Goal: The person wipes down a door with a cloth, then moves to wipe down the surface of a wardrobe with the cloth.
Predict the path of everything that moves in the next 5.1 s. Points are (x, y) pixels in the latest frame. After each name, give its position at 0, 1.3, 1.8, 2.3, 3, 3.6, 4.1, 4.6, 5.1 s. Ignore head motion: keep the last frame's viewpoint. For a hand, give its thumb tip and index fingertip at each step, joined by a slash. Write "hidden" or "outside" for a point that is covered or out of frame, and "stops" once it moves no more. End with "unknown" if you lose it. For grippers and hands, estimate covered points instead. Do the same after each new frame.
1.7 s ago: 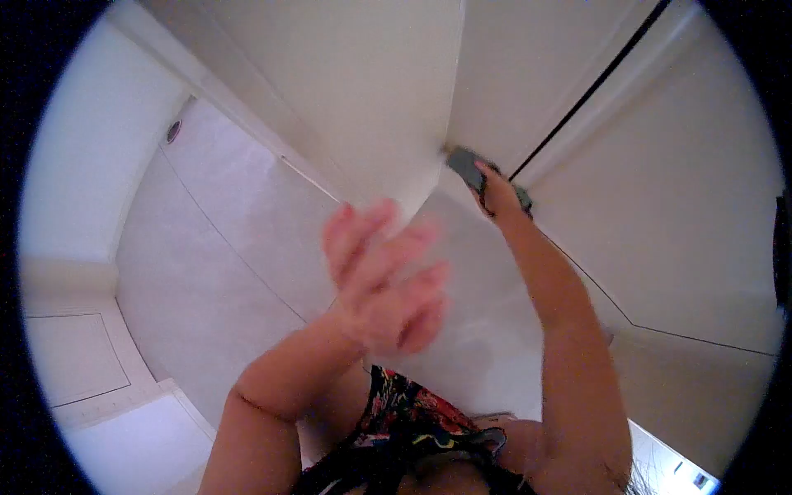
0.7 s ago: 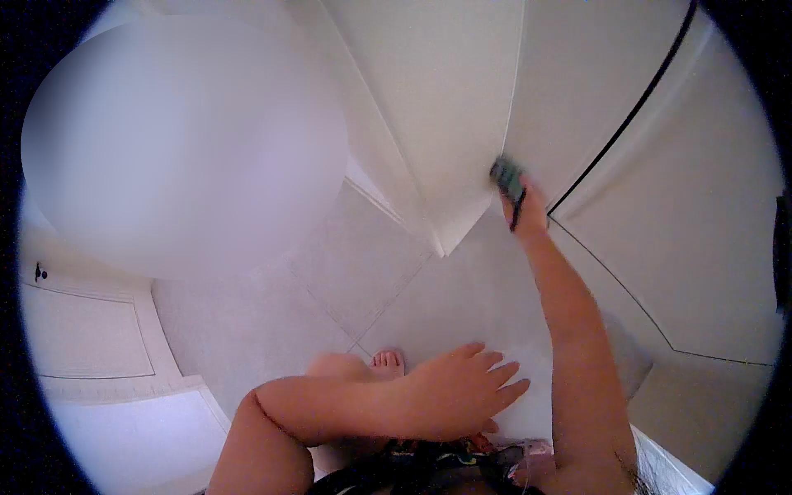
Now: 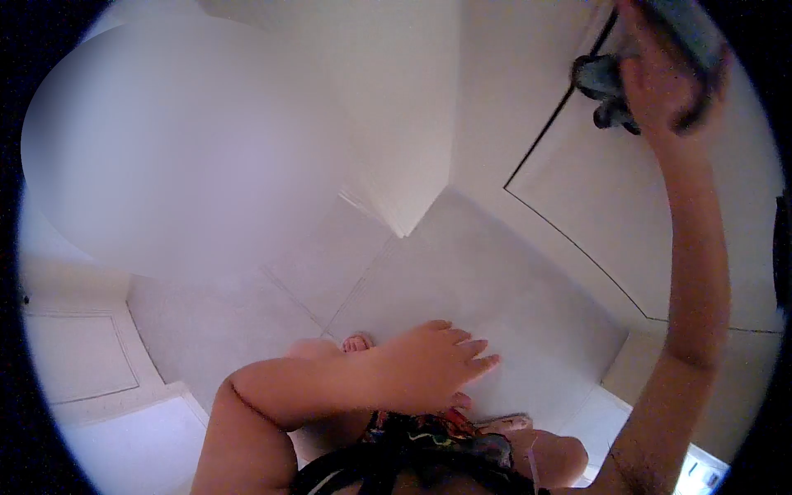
gray-green cloth with black trim: (662, 52) (524, 209) (632, 315) (554, 235) (589, 273) (657, 341) (710, 368) (683, 362) (657, 356)
left hand: (463, 402)/(494, 358) (460, 416)/(487, 376) (472, 420)/(498, 379) (491, 427)/(518, 392) (511, 427)/(531, 388) (486, 397)/(500, 363) (509, 435)/(527, 397) (538, 406)/(554, 367) (512, 409)/(532, 366)
right hand: (627, 63)/(626, 7) (515, 205)/(529, 188) (628, 305)/(634, 297) (599, 239)/(585, 234) (595, 276)/(606, 279) (664, 325)/(671, 326) (690, 350)/(702, 357) (673, 345)/(682, 348) (651, 320)/(659, 319)

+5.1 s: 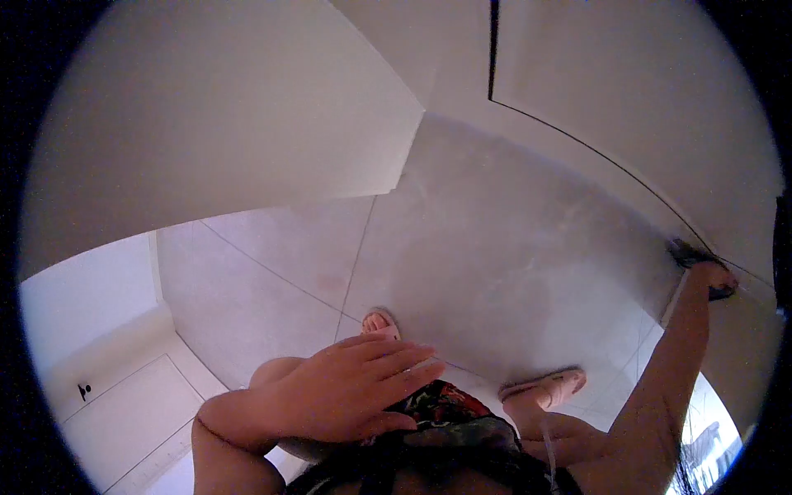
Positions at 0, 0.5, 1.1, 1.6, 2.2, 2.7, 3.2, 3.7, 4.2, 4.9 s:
gray-green cloth with black trim: (699, 266) (535, 160) (516, 135) (765, 317) (708, 288) (580, 235) (316, 5) (389, 152) hidden (160, 92)
left hand: (412, 425)/(441, 367) (417, 454)/(454, 404) (425, 449)/(459, 399) (447, 440)/(479, 395) (483, 410)/(502, 362) (490, 402)/(513, 356) (377, 441)/(405, 392) (350, 404)/(367, 359) (202, 254)/(144, 223) (170, 206)/(143, 169)
right hand: (681, 218)/(692, 214) (568, 119)/(567, 115) (586, 121)/(570, 103) unknown

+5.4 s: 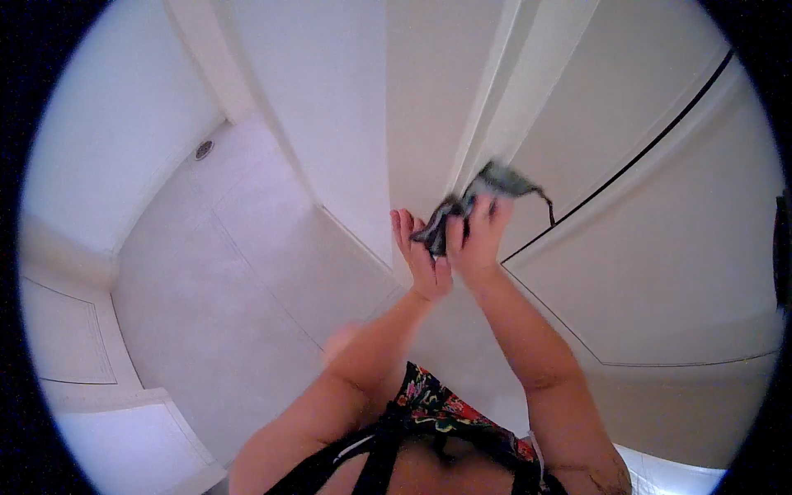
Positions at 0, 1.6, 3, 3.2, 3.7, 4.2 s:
gray-green cloth with black trim: (480, 202) hidden hidden hidden outside (413, 231)

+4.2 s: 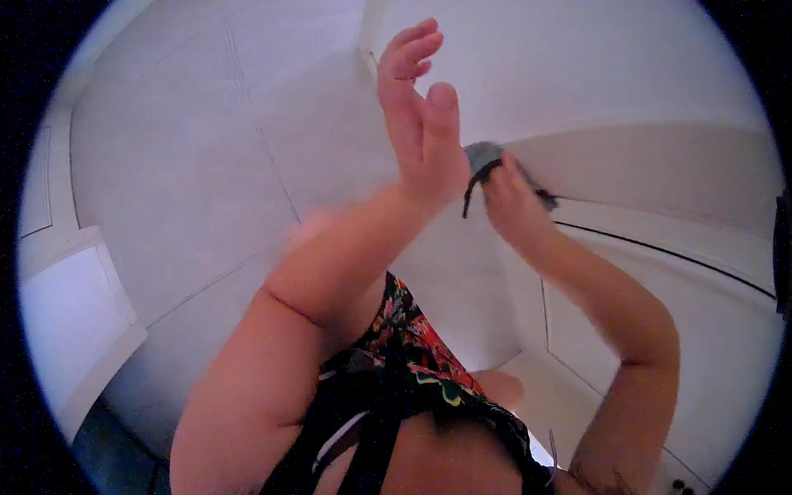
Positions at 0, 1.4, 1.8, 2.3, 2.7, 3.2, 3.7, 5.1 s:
gray-green cloth with black trim: (495, 170) hidden hidden hidden hidden hidden hidden (618, 22)

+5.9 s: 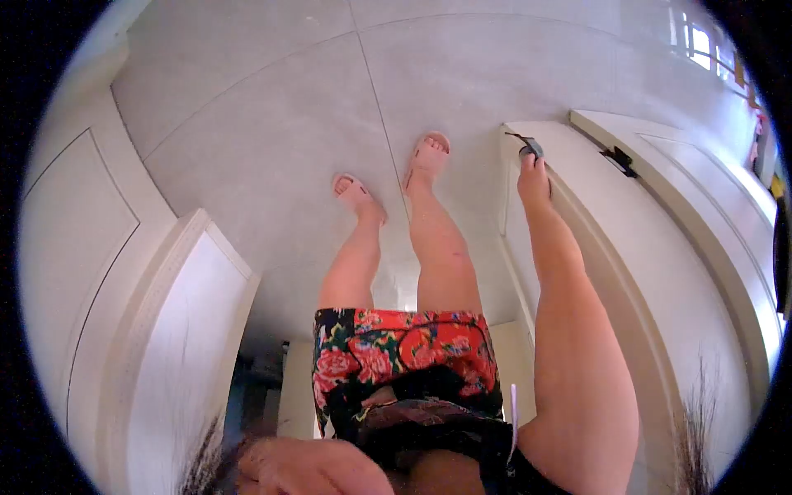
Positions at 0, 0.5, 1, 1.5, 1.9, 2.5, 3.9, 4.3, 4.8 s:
gray-green cloth with black trim: (530, 148) (510, 128) (620, 246) hidden hidden hidden (596, 380) (627, 441) (604, 403)
left hand: outside (352, 250)/(354, 245) (312, 309)/(314, 297) (265, 306)/(261, 290) (253, 304)/(253, 287) (279, 270)/(282, 241) (698, 110)/(669, 78) outside (692, 174)/(661, 121)
right hand: (525, 181)/(528, 166) (508, 154)/(511, 140) (608, 287)/(614, 259) unknown

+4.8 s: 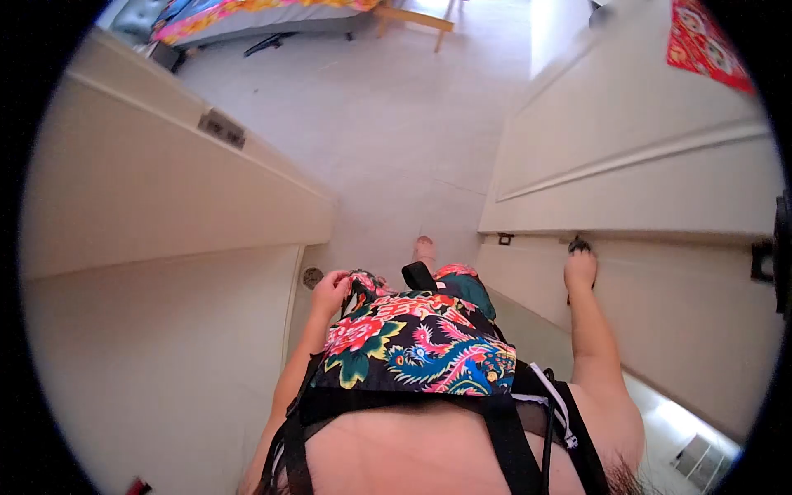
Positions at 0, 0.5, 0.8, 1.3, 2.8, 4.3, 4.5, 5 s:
gray-green cloth with black trim: (579, 249) (446, 196) outside outside hidden (256, 61) hidden outside
left hand: (345, 280)/(344, 275) (289, 300)/(286, 295) (297, 339)/(293, 335) (230, 275)/(216, 266) (460, 231)/(425, 252) unknown
right hand: (577, 263)/(578, 261) (439, 179)/(431, 179) unknown

